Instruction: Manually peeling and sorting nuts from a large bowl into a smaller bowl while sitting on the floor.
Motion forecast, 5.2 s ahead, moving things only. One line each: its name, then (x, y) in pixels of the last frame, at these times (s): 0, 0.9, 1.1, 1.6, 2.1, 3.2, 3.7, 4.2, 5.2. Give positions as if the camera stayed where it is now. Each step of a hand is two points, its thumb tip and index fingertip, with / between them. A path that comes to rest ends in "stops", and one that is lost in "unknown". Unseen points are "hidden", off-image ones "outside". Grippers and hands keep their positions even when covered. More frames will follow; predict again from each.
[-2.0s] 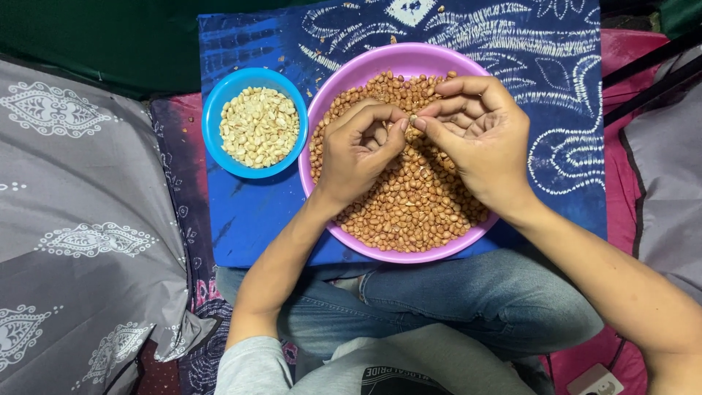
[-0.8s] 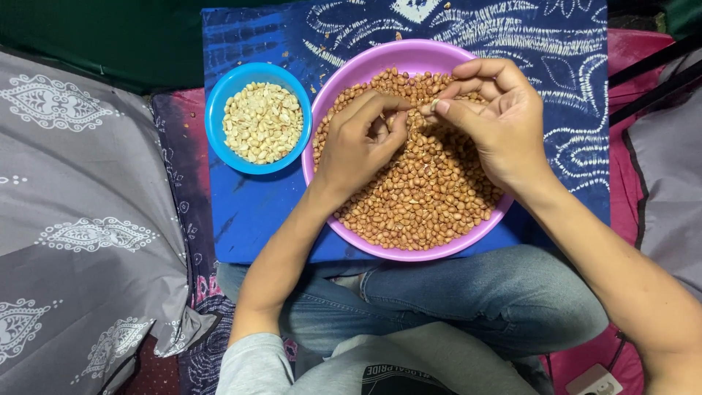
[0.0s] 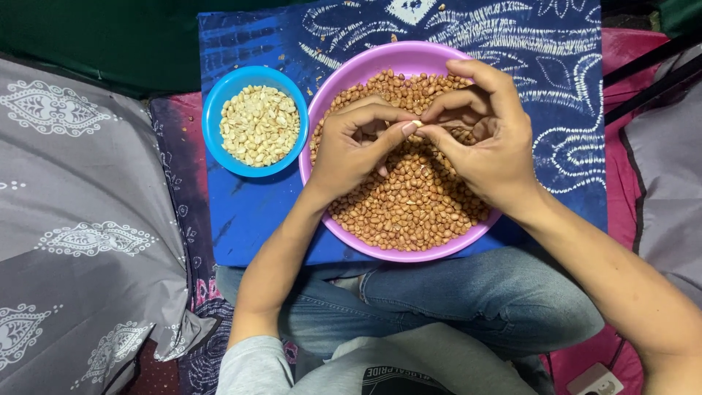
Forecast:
peanut: (417, 124) (424, 127) (423, 126) (425, 133) (424, 131) (417, 126) (420, 131) (409, 111) (418, 124)
left hand: (410, 131)/(412, 121) (399, 127)/(412, 123) (394, 124)/(411, 121) (405, 134)/(414, 132) (400, 130)/(413, 129) (410, 136)/(412, 127) (413, 141)/(416, 133) (394, 121)/(403, 113) (406, 130)/(413, 122)
right hand: (425, 128)/(454, 64) (433, 125)/(464, 59) (433, 129)/(466, 52) (436, 130)/(453, 68) (438, 131)/(453, 75) (431, 128)/(446, 100) (433, 124)/(435, 119) (431, 122)/(438, 101) (428, 131)/(426, 118)

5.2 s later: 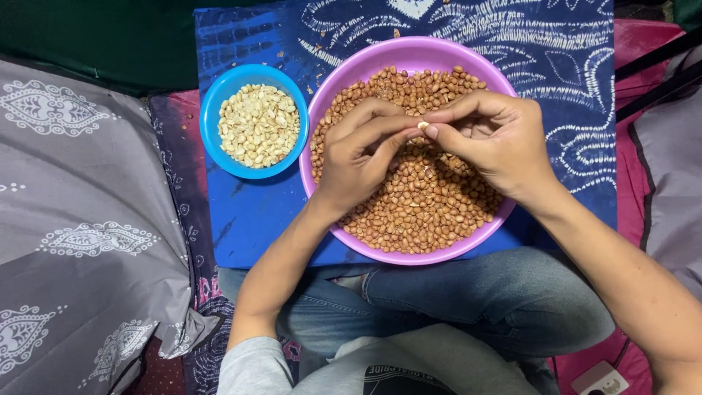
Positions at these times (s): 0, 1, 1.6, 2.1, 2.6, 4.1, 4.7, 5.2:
left hand: (411, 132)/(418, 124) (406, 130)/(409, 118) (402, 119)/(412, 112) (380, 107)/(392, 91) (402, 123)/(400, 98) (220, 125)/(234, 117) (243, 120)/(248, 105) (373, 128)/(386, 102)
right hand: (434, 133)/(432, 119) (429, 130)/(429, 114) (439, 123)/(433, 107) (412, 157)/(400, 155) (427, 144)/(417, 134) (266, 136)/(254, 133) (254, 142)/(245, 121) (401, 127)/(402, 119)

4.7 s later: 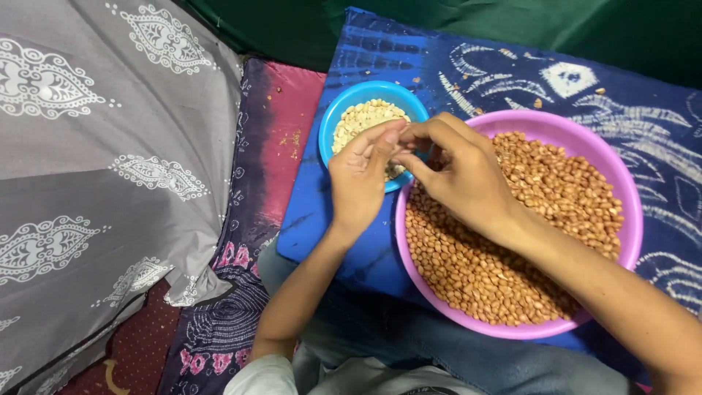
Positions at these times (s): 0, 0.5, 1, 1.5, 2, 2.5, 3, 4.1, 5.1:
peanut: hidden (579, 199) (629, 229) (642, 210) (610, 201) (602, 213) (601, 219) (608, 210) (606, 215)
left hand: (393, 133)/(401, 119) (570, 205)/(601, 188) (609, 224)/(634, 231) (642, 210)/(662, 211) (599, 201)/(621, 203) (605, 217)/(609, 216) (604, 224)/(602, 221) (597, 218)/(605, 211) (593, 216)/(598, 210)
right hand: (398, 158)/(402, 137) (581, 208)/(582, 199) (627, 239)/(617, 227) (645, 209)/(626, 197) (613, 204)/(605, 200) (605, 212)/(594, 209) (605, 217)/(594, 216) (615, 216)/(606, 207) (617, 220)/(604, 213)

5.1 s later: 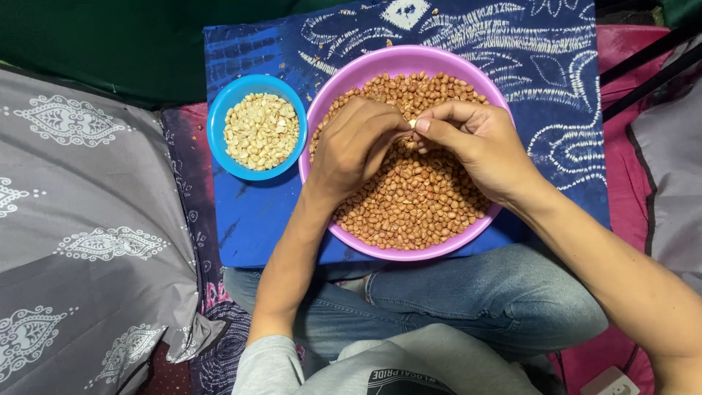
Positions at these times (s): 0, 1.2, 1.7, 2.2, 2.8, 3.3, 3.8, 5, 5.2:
left hand: (403, 129)/(407, 123) (400, 130)/(402, 113) (404, 136)/(407, 120) (406, 137)/(406, 122) (400, 132)/(397, 112) (402, 137)/(395, 118) (403, 142)/(397, 130) stops
right hand: (421, 124)/(415, 123) (419, 134)/(412, 130) (423, 139)/(414, 137) (418, 137)/(411, 136) (419, 135)/(412, 129) (420, 135)/(410, 131) (418, 138)/(407, 134) (419, 139)/(415, 139) (419, 137)/(413, 140)

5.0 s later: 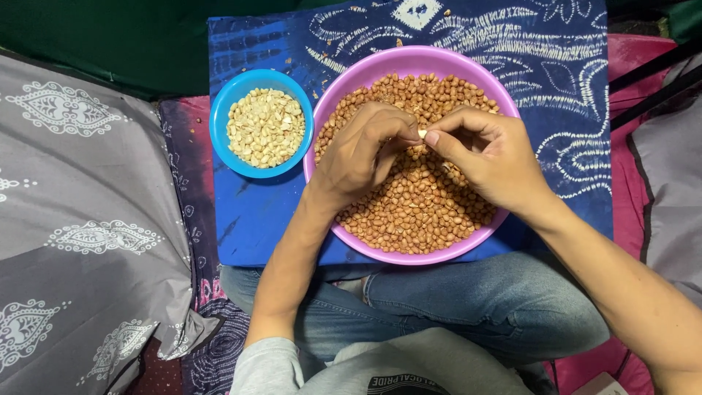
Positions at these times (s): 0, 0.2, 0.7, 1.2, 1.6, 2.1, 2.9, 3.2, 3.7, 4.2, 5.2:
left hand: (414, 135)/(411, 133) (413, 136)/(410, 135) (411, 136)/(407, 141) (413, 131)/(410, 136) (413, 132)/(407, 133) (413, 131)/(410, 130) (414, 133)/(419, 126) (415, 135)/(420, 132) (414, 134)/(419, 134) (413, 132)/(417, 132) (372, 121)/(389, 119)
right hand: (432, 141)/(428, 141) (432, 140)/(426, 142) (435, 142)/(427, 145) (431, 134)/(427, 138) (435, 128)/(431, 136) (436, 135)/(429, 140) (428, 138)/(426, 135) (431, 135)/(427, 135) (431, 133)/(429, 134) (429, 137)/(428, 140) (433, 149)/(427, 156)

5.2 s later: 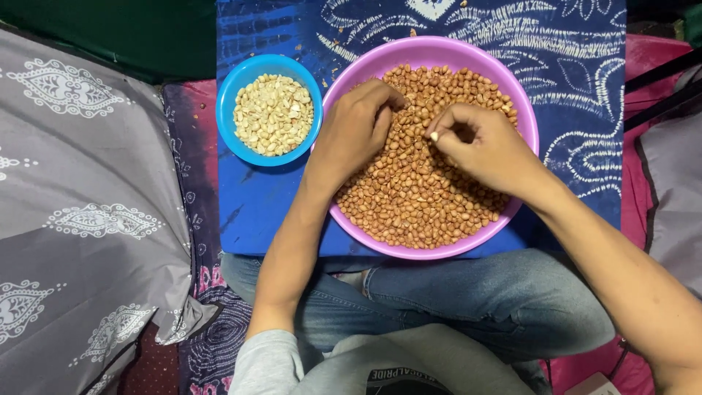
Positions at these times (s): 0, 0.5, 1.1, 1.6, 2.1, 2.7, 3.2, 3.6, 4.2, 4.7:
peanut: (434, 136) hidden hidden hidden (429, 126) hidden hidden hidden (252, 98) hidden
left hand: (382, 108)/(400, 107) (386, 107)/(409, 103) (402, 119)/(410, 101) (428, 136)/(432, 119) (423, 122)/(428, 109) (404, 111)/(422, 102) (389, 112)/(374, 96) (278, 118)/(264, 96) (247, 115)/(240, 93) (329, 152)/(341, 127)
right hand: (444, 139)/(437, 146) (449, 134)/(444, 146) (446, 118)/(447, 135) (437, 124)/(433, 123) (439, 126)/(433, 121) (433, 131)/(434, 108) (394, 130)/(398, 102) (301, 125)/(300, 106) (277, 105)/(257, 101) (373, 155)/(357, 139)

